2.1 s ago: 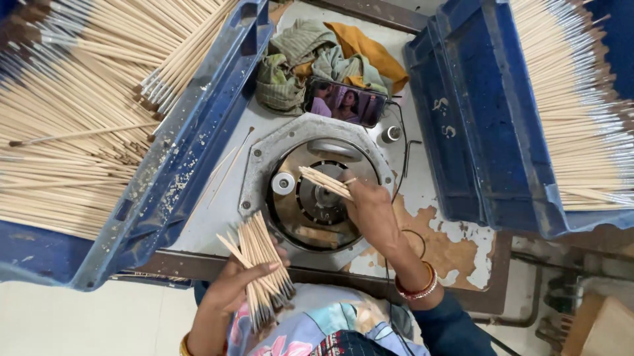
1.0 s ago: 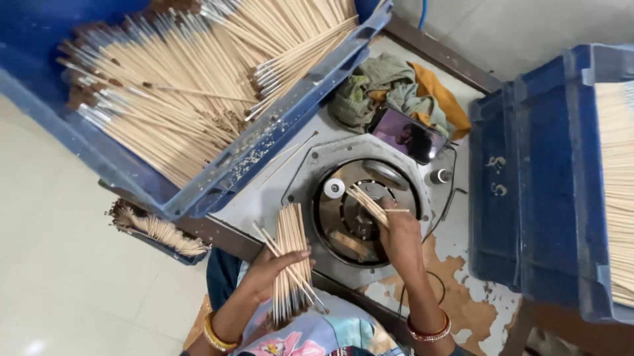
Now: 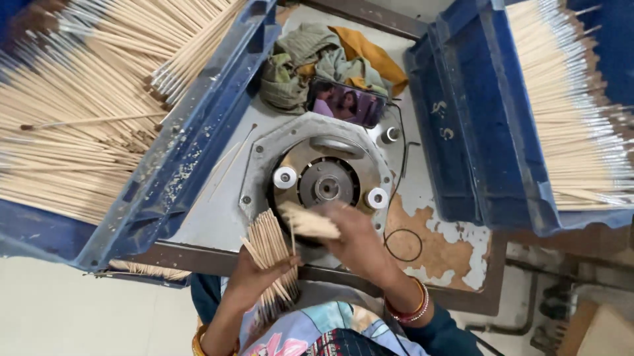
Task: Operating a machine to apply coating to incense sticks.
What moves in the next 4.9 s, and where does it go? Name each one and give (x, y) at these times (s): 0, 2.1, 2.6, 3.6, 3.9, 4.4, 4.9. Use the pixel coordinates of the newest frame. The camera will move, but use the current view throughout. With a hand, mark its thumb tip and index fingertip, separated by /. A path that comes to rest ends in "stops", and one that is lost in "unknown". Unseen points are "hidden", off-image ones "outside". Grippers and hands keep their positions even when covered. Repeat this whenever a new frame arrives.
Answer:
bundle of thin wooden-handled brushes: (270, 262) hidden (277, 258) (266, 253) (256, 271) (267, 251) (266, 260)
small bunch of thin wooden-handled brushes: (317, 224) (321, 198) (315, 248) (349, 190) (327, 195) (351, 193) (319, 223)
right hand: (324, 231)/(320, 215) (342, 203)/(336, 185) (337, 254)/(328, 239) (363, 202)/(362, 188) (342, 204)/(337, 183) (365, 204)/(363, 189) (328, 235)/(327, 215)

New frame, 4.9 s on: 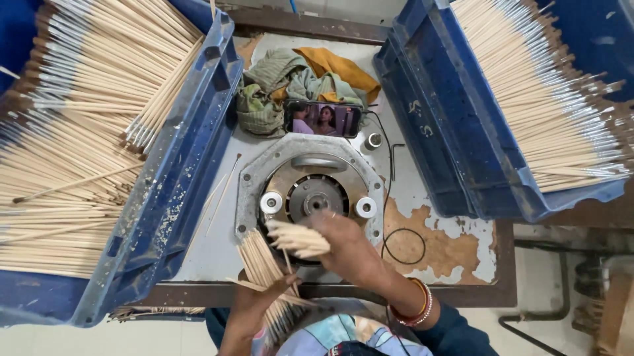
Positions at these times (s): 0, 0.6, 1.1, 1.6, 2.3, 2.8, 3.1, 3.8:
bundle of thin wooden-handled brushes: (266, 282) (267, 286) (283, 275) (263, 288) (265, 267) (269, 282) (262, 265) (276, 284)
small bunch of thin wooden-handled brushes: (305, 240) (317, 213) (306, 252) (315, 215) (338, 211) (315, 237) (339, 215) (317, 268)
left hand: (286, 277)/(284, 267) (276, 275)/(278, 265) (305, 281)/(301, 264) (274, 277)/(269, 264) (282, 268)/(283, 258) (288, 282)/(285, 271) (285, 266)/(283, 258) (292, 277)/(289, 257)
right hand: (317, 250)/(312, 231) (333, 214)/(324, 194) (316, 263)/(314, 239) (338, 215)/(325, 190) (352, 213)/(345, 203) (320, 249)/(315, 231) (345, 226)/(340, 212) (330, 266)/(323, 257)

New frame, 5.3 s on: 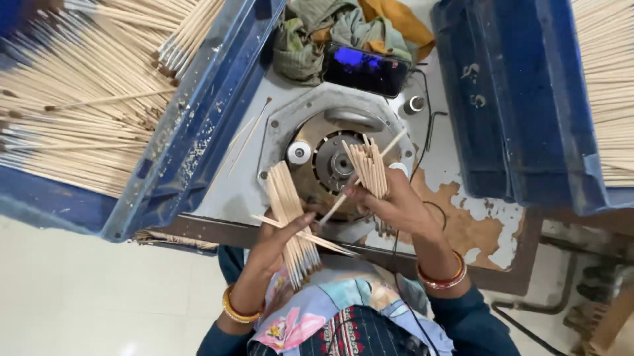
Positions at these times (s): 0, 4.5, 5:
left hand: (307, 223)/(305, 211) (218, 259)/(208, 258) (217, 258)/(206, 252)

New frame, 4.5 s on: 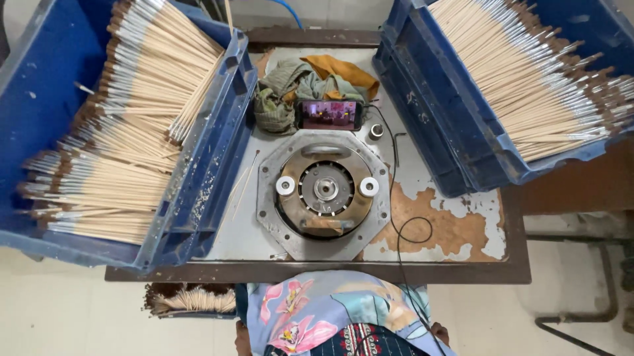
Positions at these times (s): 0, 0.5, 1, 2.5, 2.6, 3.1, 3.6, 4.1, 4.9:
thick bundle of thin wooden-handled brushes: hidden hidden hidden (157, 56) (154, 49) (104, 118) (81, 182) (39, 156) (50, 128)
left hand: (250, 312)/(240, 314) (249, 311)/(238, 308) (249, 306)/(241, 304) (197, 70)/(201, 41) (201, 68)/(201, 46) (155, 117)/(159, 108) (124, 183)/(121, 169) (82, 142)/(67, 123) (29, 99)/outside

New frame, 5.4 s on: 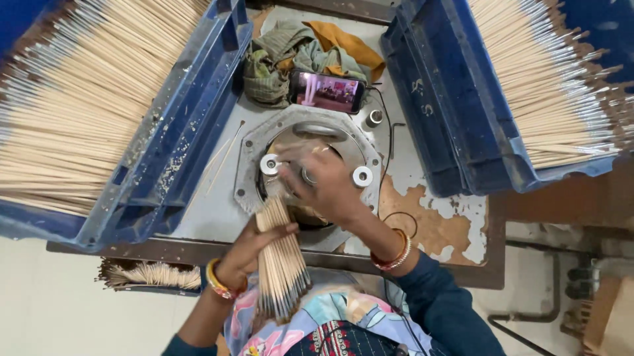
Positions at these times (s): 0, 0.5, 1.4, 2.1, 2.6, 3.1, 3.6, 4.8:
thick bundle of thin wooden-handled brushes: (280, 259) (273, 262) (263, 265) (263, 256) (275, 248) (255, 243) (250, 199) (268, 263)
few thin wooden-handled brushes: hidden hidden (330, 176) (331, 169) (300, 213) (330, 175) (327, 196) (328, 171)
left hand: (286, 227)/(284, 206) (281, 246)/(277, 225) (271, 248)/(265, 231) (256, 224)/(262, 222) (293, 239)/(281, 218) (250, 219)/(245, 207) (234, 173)/(233, 158) (274, 245)/(268, 230)
right hand: (282, 178)/(284, 166) (263, 226)/(264, 200) (322, 180)/(322, 177) (340, 183)/(337, 177) (313, 211)/(314, 208) (330, 181)/(330, 173) (324, 211)/(324, 214) (344, 179)/(341, 172)

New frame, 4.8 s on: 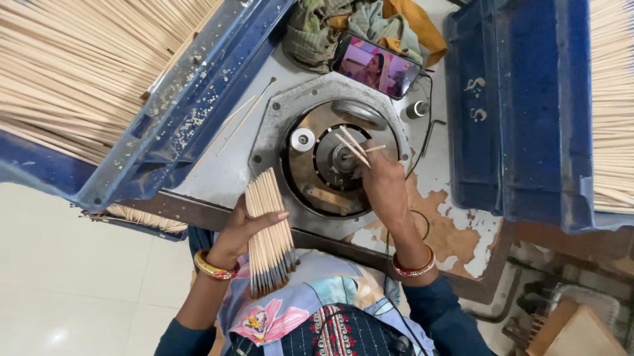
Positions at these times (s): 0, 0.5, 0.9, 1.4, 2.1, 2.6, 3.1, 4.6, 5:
thick bundle of thin wooden-handled brushes: (268, 232) (278, 225) (269, 235) (282, 221) (282, 215) (270, 229) (282, 217) (282, 227) (271, 236)
few thin wooden-handled brushes: (359, 150) (329, 203) (353, 154) (327, 203) (318, 198) (346, 145) (388, 150) (411, 159) (356, 150)
left hand: (280, 216)/(274, 196) (304, 225)/(297, 194) (279, 209)/(279, 196) (308, 217)/(301, 188) (307, 214)/(301, 187) (285, 209)/(279, 192) (301, 206)/(296, 186) (303, 225)/(295, 184) (284, 217)/(285, 193)
right hand: (374, 164)/(373, 156) (354, 190)/(347, 182) (364, 163)/(368, 153) (339, 211)/(331, 190) (347, 189)/(341, 178) (360, 160)/(362, 140) (370, 177)/(378, 168) (373, 183)/(384, 179) (359, 160)/(362, 146)

